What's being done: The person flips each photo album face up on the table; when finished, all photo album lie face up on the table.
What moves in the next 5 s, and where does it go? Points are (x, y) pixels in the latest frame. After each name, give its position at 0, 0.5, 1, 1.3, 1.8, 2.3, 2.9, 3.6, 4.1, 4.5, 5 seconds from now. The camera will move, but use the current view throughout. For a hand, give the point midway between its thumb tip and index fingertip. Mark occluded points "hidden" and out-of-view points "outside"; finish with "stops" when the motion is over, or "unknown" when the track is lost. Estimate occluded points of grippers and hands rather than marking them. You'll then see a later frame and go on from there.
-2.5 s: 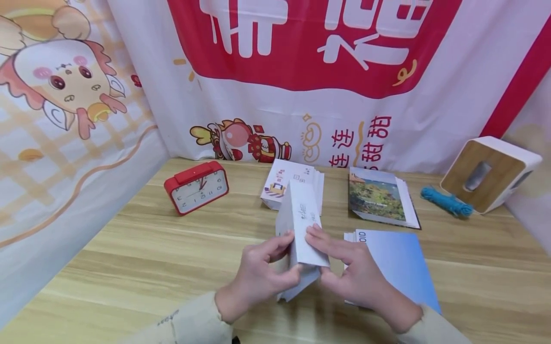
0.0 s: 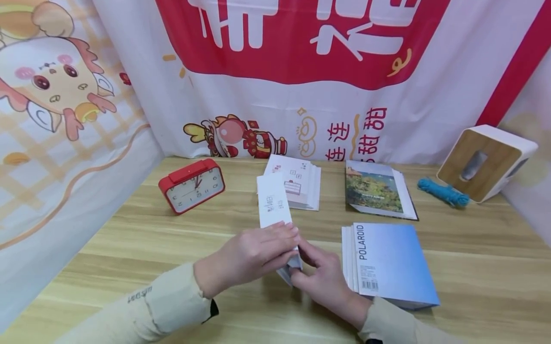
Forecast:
white photo album with black lettering: (278, 222) (275, 228) (290, 235) (288, 237) stops
left hand: (295, 247) (272, 249) (260, 257) (253, 259) (251, 263) (254, 266) (310, 255) (403, 281) (419, 293) stops
right hand: (289, 249) (289, 251) (286, 260) (279, 265) (277, 268) (280, 263) (355, 241) (428, 262) (423, 283) (416, 282) (416, 281)

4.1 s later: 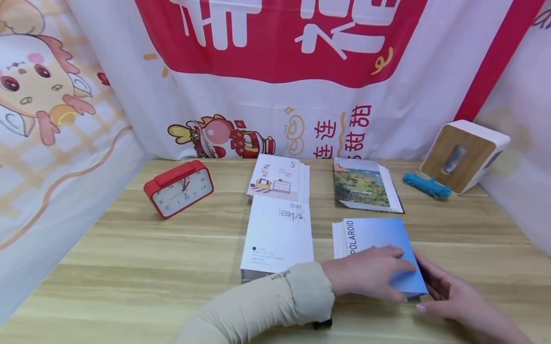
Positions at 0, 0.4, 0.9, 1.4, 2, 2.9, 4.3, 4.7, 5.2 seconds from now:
blue Polaroid photo album: (380, 256) (381, 257) (380, 256) (380, 251) (384, 239) (375, 229) (364, 229) (371, 228) (377, 228)
left hand: (408, 283) (408, 285) (409, 286) (407, 275) (410, 256) (385, 246) (367, 237) (383, 247) (392, 254)
right hand: (411, 274) (404, 273) (404, 272) (407, 264) (410, 251) (391, 242) (368, 245) (368, 239) (360, 253)

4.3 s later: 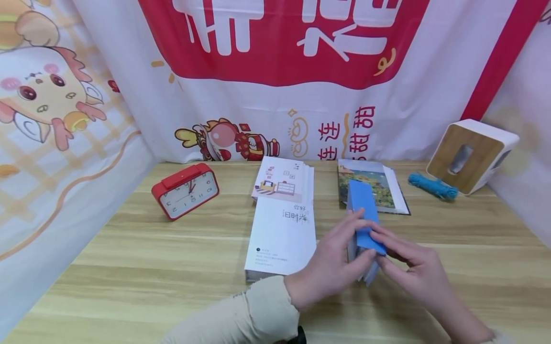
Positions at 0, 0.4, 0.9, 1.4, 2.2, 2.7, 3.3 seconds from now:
blue Polaroid photo album: (364, 229) (371, 229) (378, 229) (370, 223) (368, 240) (373, 248) (374, 244)
left hand: (369, 237) (385, 247) (394, 255) (387, 244) (371, 244) (360, 261) (356, 259)
right hand: (370, 246) (370, 240) (363, 254) (366, 252) (386, 258) (377, 271) (368, 268)

